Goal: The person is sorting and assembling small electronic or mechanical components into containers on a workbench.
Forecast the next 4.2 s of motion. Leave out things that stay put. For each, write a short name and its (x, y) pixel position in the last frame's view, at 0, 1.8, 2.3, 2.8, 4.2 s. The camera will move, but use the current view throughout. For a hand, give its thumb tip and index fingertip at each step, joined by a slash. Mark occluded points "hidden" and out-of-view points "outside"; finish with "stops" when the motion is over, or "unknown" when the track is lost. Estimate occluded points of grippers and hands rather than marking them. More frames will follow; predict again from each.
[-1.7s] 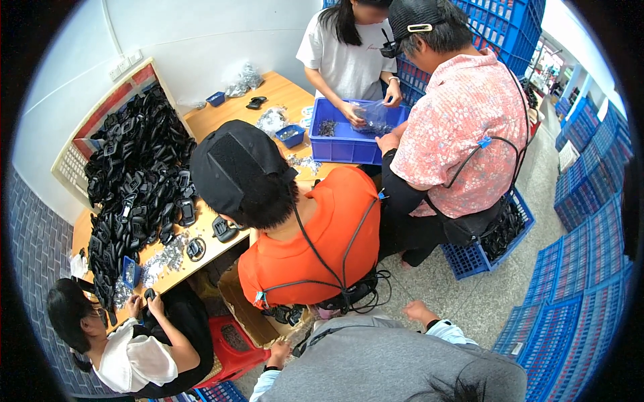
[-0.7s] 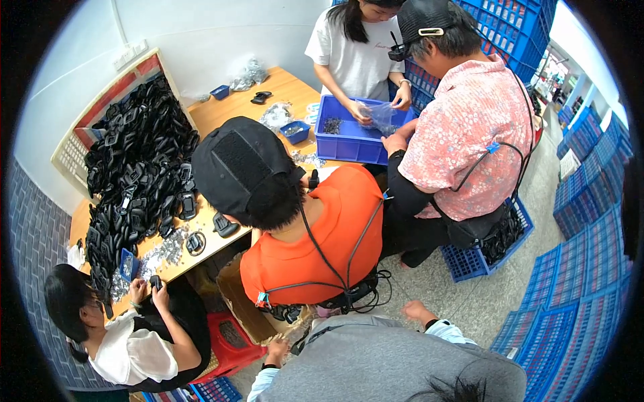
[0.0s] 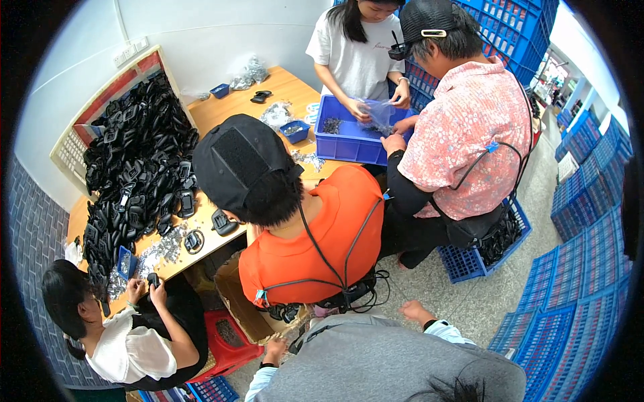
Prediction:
left hand: (287, 338)/(284, 340) (295, 333)/(293, 330) (381, 307)/(382, 304) (448, 278)/(445, 274) (525, 220)/(521, 221)
right hand: (399, 311)/(403, 310) (428, 354)/(428, 351) (466, 375)/(465, 378) (476, 375)/(475, 377) (538, 306)/(537, 308)

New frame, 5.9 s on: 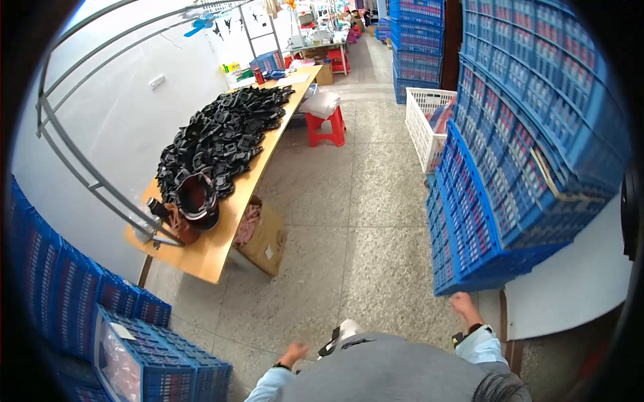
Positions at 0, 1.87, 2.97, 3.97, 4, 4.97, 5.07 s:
left hand: (310, 348)/(305, 350) (351, 97)/(349, 101) (338, 81)/(336, 84) (294, 82)/(291, 86) (292, 82)/(289, 86) (287, 84)/(288, 84) (293, 81)/(293, 81)
right hand: (451, 302)/(453, 303) (421, 128)/(423, 129) (386, 86)/(386, 87) (341, 74)/(342, 75) (341, 74)/(342, 75) (324, 73)/(324, 74) (316, 71)/(316, 72)

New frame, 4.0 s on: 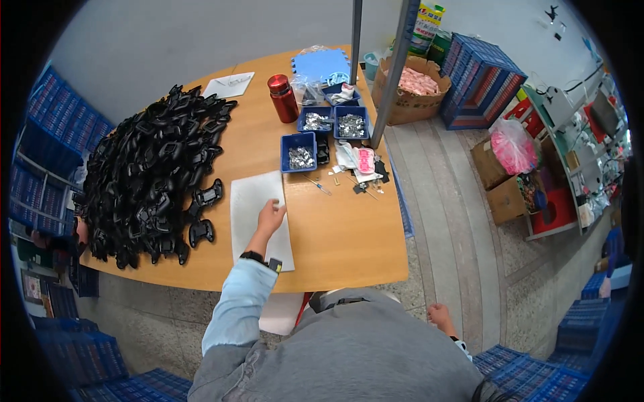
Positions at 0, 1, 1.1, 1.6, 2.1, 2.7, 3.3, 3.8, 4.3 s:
small blue bin of metal pieces: (299, 154) (289, 173) (303, 185) (358, 228) (359, 233) stops
small blue bin of metal pieces: (316, 120) (316, 120) (316, 120) (316, 120) (316, 120) (301, 144) (315, 186) (313, 187) (329, 194)
bunch of thin tools and black and blue cards: hidden hidden hidden hidden (325, 127) (311, 153) (322, 187) (328, 185) (334, 182)
left hand: (286, 208)/(278, 204) (278, 197)/(275, 201) (290, 209)/(286, 213) (332, 237)/(326, 241) (306, 139)/(300, 148) (293, 168)/(290, 164) (312, 214)/(307, 207) (311, 214)/(307, 206) (321, 218)/(321, 211)
right hand: (429, 308)/(429, 310) (431, 256)/(433, 255) (423, 238)/(425, 235) (401, 236)/(401, 230) (426, 248)/(428, 244) (401, 195)/(402, 190) (331, 204)/(329, 189) (336, 201)/(335, 193) (347, 189)/(346, 179)

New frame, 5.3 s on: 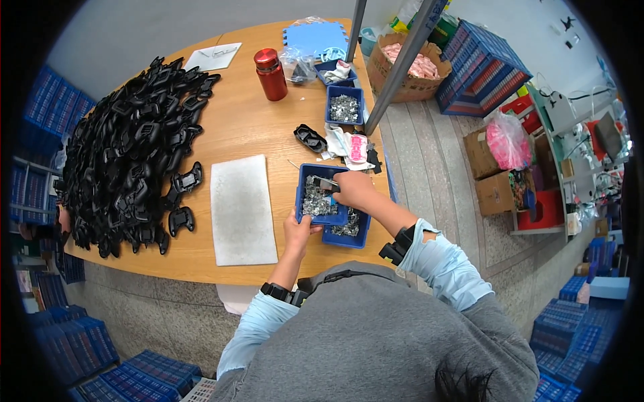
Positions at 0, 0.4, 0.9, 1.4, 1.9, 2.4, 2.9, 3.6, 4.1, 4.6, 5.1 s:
small blue bin of metal pieces: (321, 195) (317, 198) (313, 199) (316, 196) (317, 198) (314, 193) (312, 192) (290, 200) stops
bunch of thin tools and black and blue cards: (326, 184) (328, 181) (323, 184) (315, 193) (315, 196) (319, 177) (322, 165) (310, 180) (323, 166) (309, 177) (318, 169)
left hand: (310, 216)/(310, 206) (305, 219)/(304, 210) (303, 221)/(302, 212) (304, 218)/(304, 210) (304, 220)/(303, 212) (302, 215)/(302, 209) (301, 215)/(301, 208) (279, 221)/(269, 214) (292, 209)/(290, 203) (277, 198)/(274, 199) (296, 206)/(287, 187)
right hand: (341, 194)/(343, 186) (341, 190)/(343, 183) (332, 196)/(335, 192) (328, 202)/(328, 195) (327, 207)/(327, 199) (325, 188)/(325, 182) (325, 178)/(326, 171) (312, 191)/(314, 188) (322, 176)/(323, 173) (311, 186)/(310, 183) (318, 178)/(320, 178)

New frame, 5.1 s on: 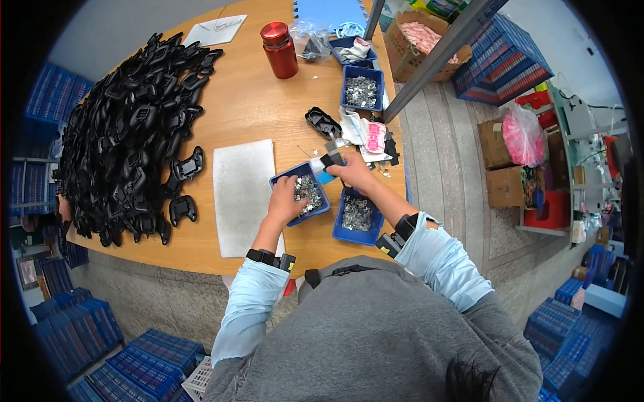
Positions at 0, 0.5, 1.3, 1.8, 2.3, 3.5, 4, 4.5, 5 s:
bunch of thin tools and black and blue cards: (331, 161) (365, 148) (365, 153) (366, 155) (366, 153) (379, 155) (388, 158) (363, 131) (357, 132)
small white card: hidden hidden hidden hidden hidden (313, 164) (350, 159) stops
left hand: (304, 197)/(296, 177) (302, 204)/(304, 188) (300, 203)/(299, 183) (297, 208)/(300, 184) (303, 196)/(304, 188) (306, 161)/(306, 160) (302, 145)/(302, 143) (314, 157)/(312, 157) (312, 156)/(308, 157)
right hand: (331, 170)/(331, 169) (362, 152)/(363, 150) (363, 159)/(362, 157) (363, 159)/(364, 157) (362, 158)/(363, 155) (378, 157)/(379, 157) (389, 158)/(389, 161) (361, 136)/(363, 134) (363, 139)/(368, 127)

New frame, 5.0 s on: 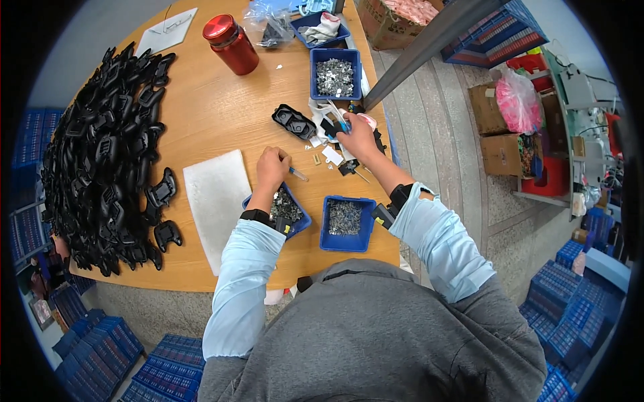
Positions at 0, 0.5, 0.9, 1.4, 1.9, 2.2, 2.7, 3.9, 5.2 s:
small blue bin of metal pieces: (282, 210) (282, 210) (282, 210) (282, 210) (277, 209) (269, 190) (266, 185) (268, 183) (264, 178)
left hand: (287, 158)/(284, 159) (239, 171)/(237, 166) (236, 225)/(242, 222) (277, 216)/(283, 226) (304, 237)/(306, 238) (302, 217)/(297, 222) (310, 195)/(305, 208) (313, 195)/(306, 191) (325, 277)/(324, 260)
right hand: (342, 133)/(346, 118) (316, 153)/(318, 150) (319, 156)/(318, 153) (344, 169)/(338, 166) (350, 180)/(332, 175) (345, 178)/(335, 171) (326, 175)/(329, 172) (319, 164)/(318, 161) (364, 206)/(366, 197)

